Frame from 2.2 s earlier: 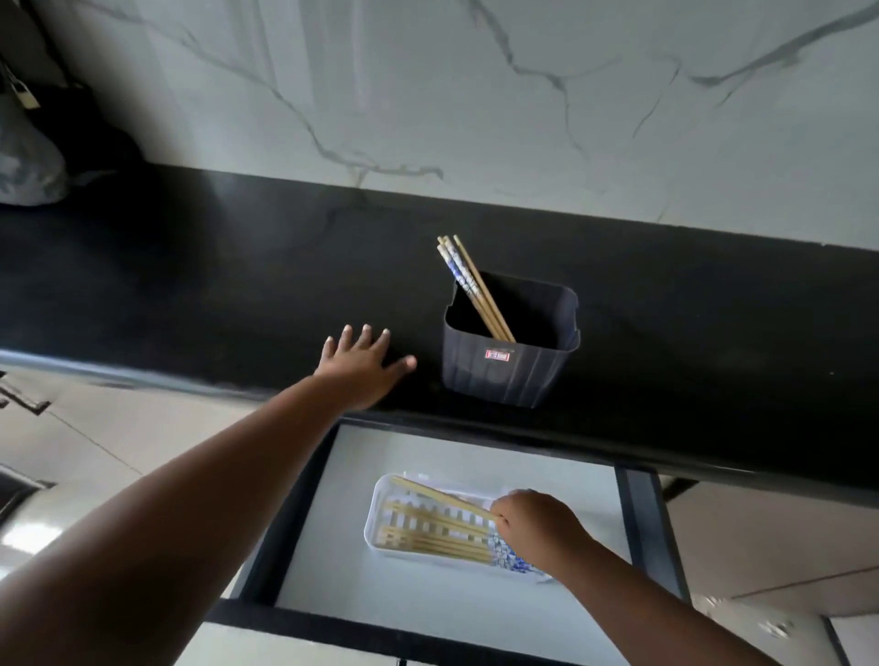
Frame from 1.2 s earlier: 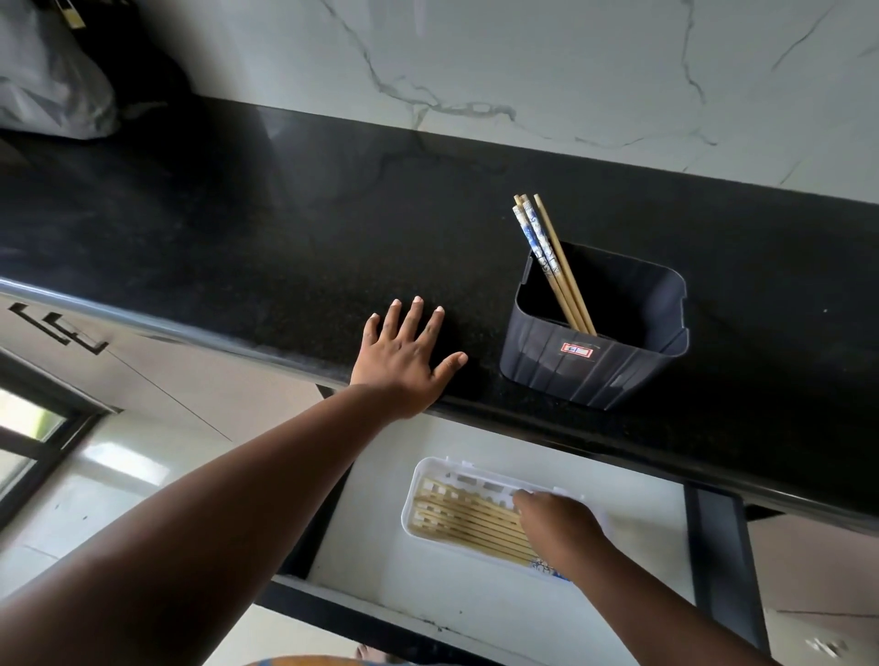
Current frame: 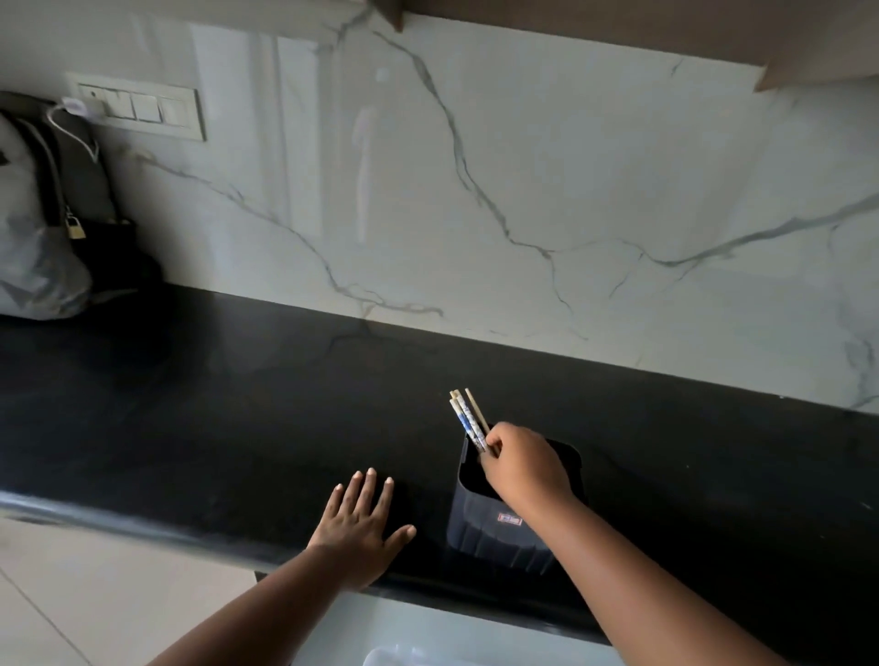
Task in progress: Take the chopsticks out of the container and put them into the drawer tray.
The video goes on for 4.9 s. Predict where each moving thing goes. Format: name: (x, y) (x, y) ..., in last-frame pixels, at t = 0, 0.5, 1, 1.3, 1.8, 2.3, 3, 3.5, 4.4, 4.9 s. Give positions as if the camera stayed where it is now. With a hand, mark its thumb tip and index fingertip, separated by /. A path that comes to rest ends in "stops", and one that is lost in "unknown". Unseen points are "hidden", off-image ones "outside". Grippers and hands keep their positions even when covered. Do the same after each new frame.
pair of wooden chopsticks with blue-white ends: (489, 445) (495, 446) (497, 446) (524, 422) (554, 359) (572, 351) (575, 383) (558, 412) (512, 485) outside
left hand: (410, 527)/(388, 469) (410, 528)/(388, 470) (413, 530)/(389, 471) (413, 532)/(387, 471) (556, 366)/(555, 367) (557, 357)/(574, 357) (585, 376)/(602, 384) (568, 422)/(572, 424) (449, 385)/(442, 379) (408, 509)/(379, 462)
right hand: (487, 449)/(490, 450) (496, 445)/(497, 436) (503, 453)/(513, 466) (516, 406)/(534, 428) (561, 324)/(553, 332) (642, 305)/(603, 292) (598, 395)/(563, 385) (566, 374)/(558, 373) (494, 470)/(496, 471) outside

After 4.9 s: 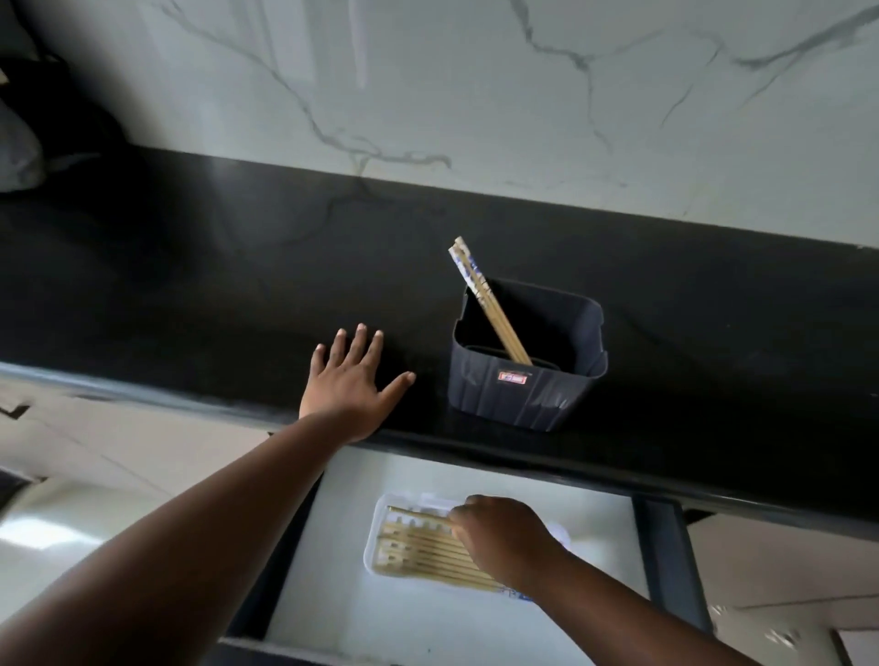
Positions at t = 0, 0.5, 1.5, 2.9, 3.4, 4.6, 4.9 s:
pair of wooden chopsticks with blue-white ends: hidden hidden hidden (535, 287) (600, 176) (592, 138) (617, 101)
left hand: (409, 372)/(378, 326) (410, 370)/(378, 325) (413, 368)/(378, 321) (413, 373)/(379, 322) (557, 154)/(539, 129) (585, 181)/(582, 188) (603, 113)/(607, 131)
right hand: (470, 525)/(468, 532) (488, 601)/(471, 570) (452, 374)/(442, 377) (521, 267)/(560, 284) (617, 107)/(604, 129) unknown

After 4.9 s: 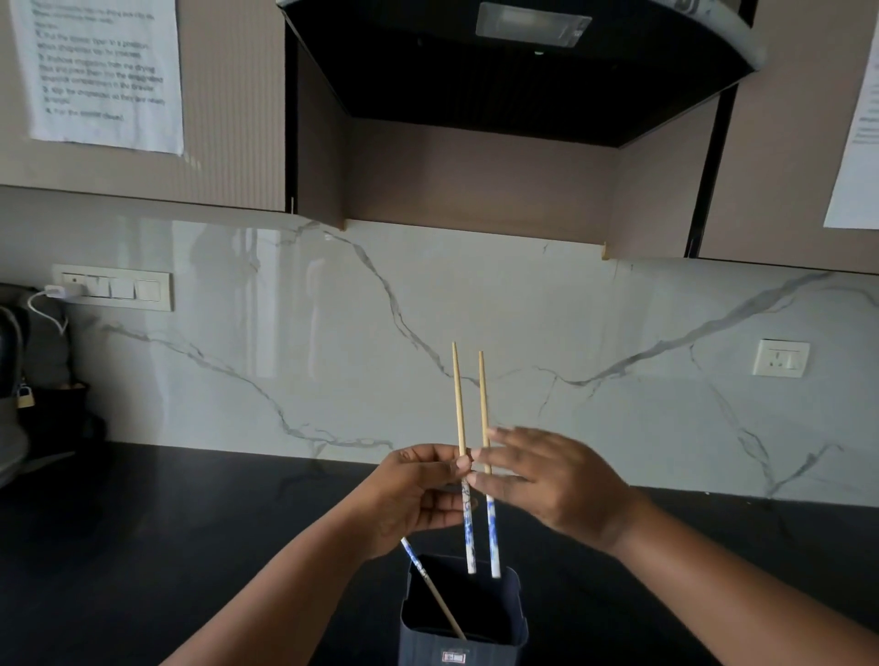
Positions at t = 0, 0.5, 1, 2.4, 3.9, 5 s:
pair of wooden chopsticks with blue-white ends: (477, 461) (475, 490) (461, 486) (446, 581) outside hidden
single wooden chopstick with blue-white end: (435, 592) (435, 592) (435, 592) (435, 592) (435, 592) (451, 499)
left hand: (471, 468)/(477, 471) (480, 487)/(490, 491) (466, 492)/(472, 497) (401, 522)/(405, 524) (367, 653)/(336, 601) (371, 650)/(339, 595)
right hand: (502, 472)/(472, 468) (487, 494)/(457, 491) (478, 483)/(473, 445) (440, 593)/(440, 597) outside (443, 500)/(450, 507)

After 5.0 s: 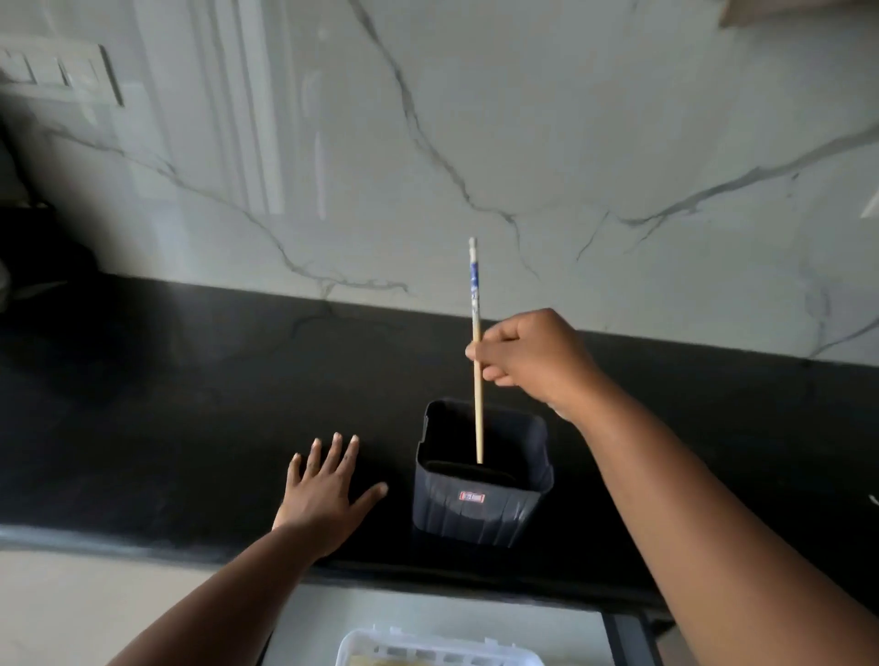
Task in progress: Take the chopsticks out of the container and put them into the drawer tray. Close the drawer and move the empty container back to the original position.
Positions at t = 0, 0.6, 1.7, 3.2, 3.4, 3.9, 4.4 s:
single wooden chopstick with blue-white end: (477, 350) (488, 253) outside hidden hidden hidden hidden
kitchen drawer with ribbed front: (446, 632) (446, 632) (446, 632) (446, 632) outside outside (439, 659)
left hand: (385, 485)/(352, 435) (492, 245)/(505, 245) (373, 501)/(342, 462) outside outside outside outside/(355, 625)
right hand: (467, 351)/(474, 358) (525, 273)/(523, 305) outside outside outside outside outside/(508, 613)

